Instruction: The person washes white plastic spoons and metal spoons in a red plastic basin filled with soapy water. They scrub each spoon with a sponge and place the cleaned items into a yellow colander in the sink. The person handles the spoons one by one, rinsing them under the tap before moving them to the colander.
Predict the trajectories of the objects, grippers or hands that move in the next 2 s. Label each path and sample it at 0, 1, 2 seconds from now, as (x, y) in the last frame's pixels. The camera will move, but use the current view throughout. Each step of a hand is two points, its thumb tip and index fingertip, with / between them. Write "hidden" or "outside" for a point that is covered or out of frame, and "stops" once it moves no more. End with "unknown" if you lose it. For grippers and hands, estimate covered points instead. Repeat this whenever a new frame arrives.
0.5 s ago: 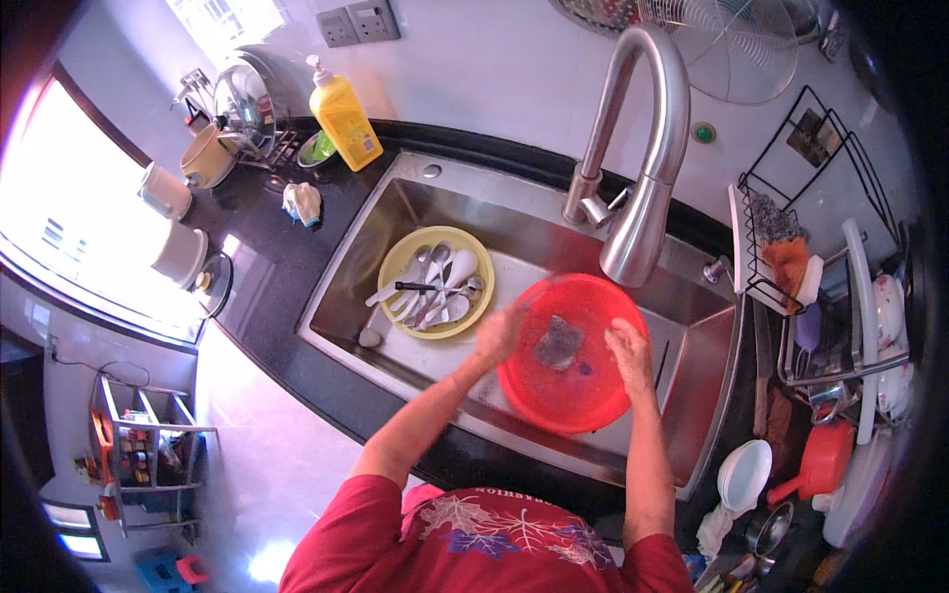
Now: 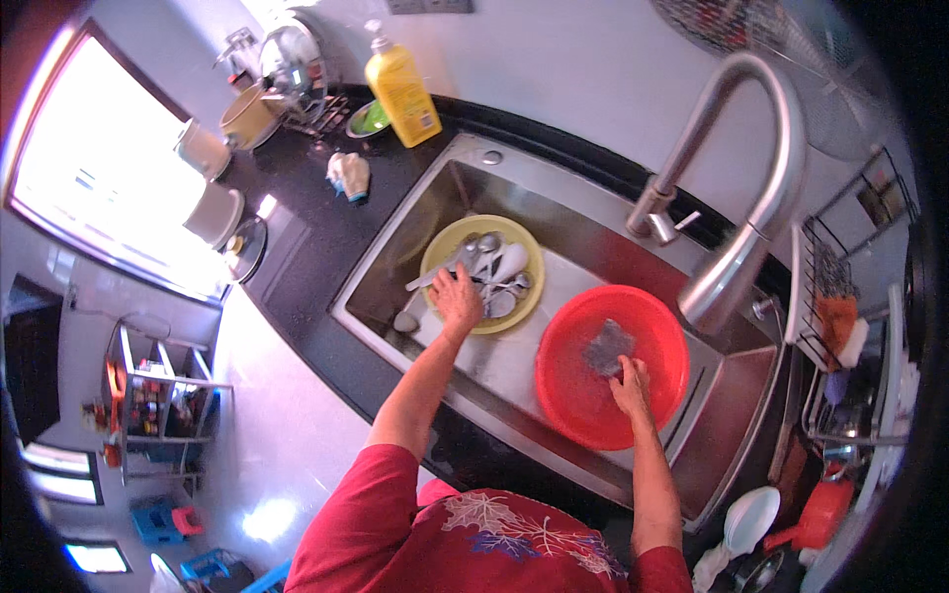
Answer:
yellow colander with spoons: (483, 274) (483, 279) (369, 226)
grey scrubbing sponge: (607, 347) (602, 388) (604, 393)
left hand: (466, 289)/(459, 267) (492, 323)/(494, 316) (367, 274)/(365, 255)
right hand: (614, 380)/(623, 358) (601, 398)/(601, 391) (606, 395)/(608, 388)

